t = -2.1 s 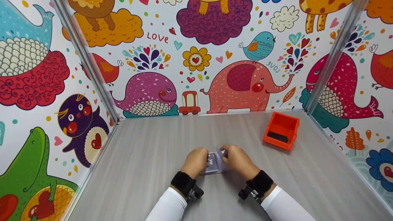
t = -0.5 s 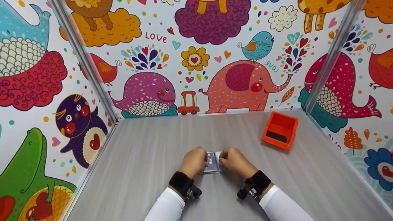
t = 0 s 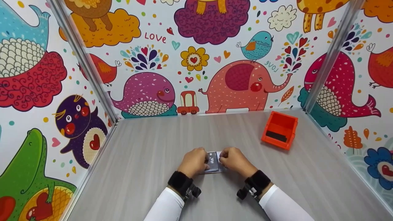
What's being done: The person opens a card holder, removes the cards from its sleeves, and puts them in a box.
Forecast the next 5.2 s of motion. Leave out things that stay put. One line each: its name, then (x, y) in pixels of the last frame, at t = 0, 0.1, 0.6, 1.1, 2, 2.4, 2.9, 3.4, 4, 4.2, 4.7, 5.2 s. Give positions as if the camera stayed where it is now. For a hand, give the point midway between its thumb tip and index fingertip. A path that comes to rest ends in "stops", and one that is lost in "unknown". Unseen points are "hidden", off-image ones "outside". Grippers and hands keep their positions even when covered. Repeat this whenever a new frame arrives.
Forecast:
black VIP card: (212, 161) (212, 161) (215, 160) (215, 160) (214, 159) (214, 159) (215, 159) (216, 159) (227, 148) (233, 142) (252, 129) (270, 127)
right hand: (221, 163) (221, 163) (220, 159) (217, 161) (216, 161) (217, 161) (219, 160) (217, 161) (230, 152) (235, 145) (255, 132) (273, 130)

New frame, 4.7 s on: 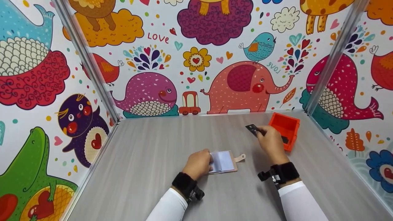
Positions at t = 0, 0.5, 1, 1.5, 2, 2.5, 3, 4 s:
black VIP card: (254, 130) (271, 128) (279, 132) (274, 136) (272, 136) (272, 135) (274, 136) (278, 137)
right hand: (256, 133) (275, 131) (283, 135) (280, 139) (276, 142) (277, 146) (268, 139) (223, 161)

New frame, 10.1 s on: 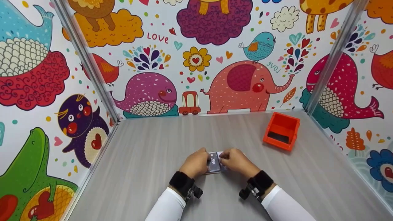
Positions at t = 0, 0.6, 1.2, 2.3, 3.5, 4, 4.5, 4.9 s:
black VIP card: (214, 162) (216, 161) (216, 160) (219, 158) (259, 130) (278, 129) (275, 136) (274, 136)
right hand: (220, 163) (220, 161) (220, 160) (221, 161) (262, 133) (281, 133) (280, 140) (277, 144)

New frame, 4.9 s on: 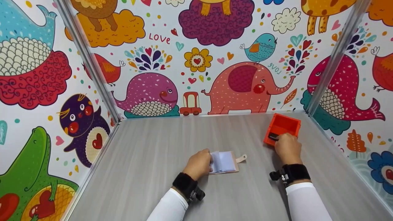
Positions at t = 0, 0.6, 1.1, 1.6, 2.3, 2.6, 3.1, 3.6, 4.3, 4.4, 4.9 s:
right hand: (278, 145) (277, 147) (271, 140) (244, 143) (227, 160) (226, 164) (228, 165) (227, 165) (223, 162) (220, 163) (220, 165)

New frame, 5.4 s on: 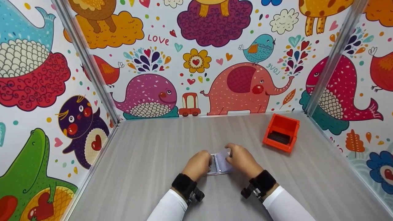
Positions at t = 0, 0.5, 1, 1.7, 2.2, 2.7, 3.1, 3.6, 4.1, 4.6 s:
right hand: (226, 157) (228, 159) (226, 160) (220, 164) (220, 165) (220, 165) (221, 162) (220, 161) (220, 159) (217, 162)

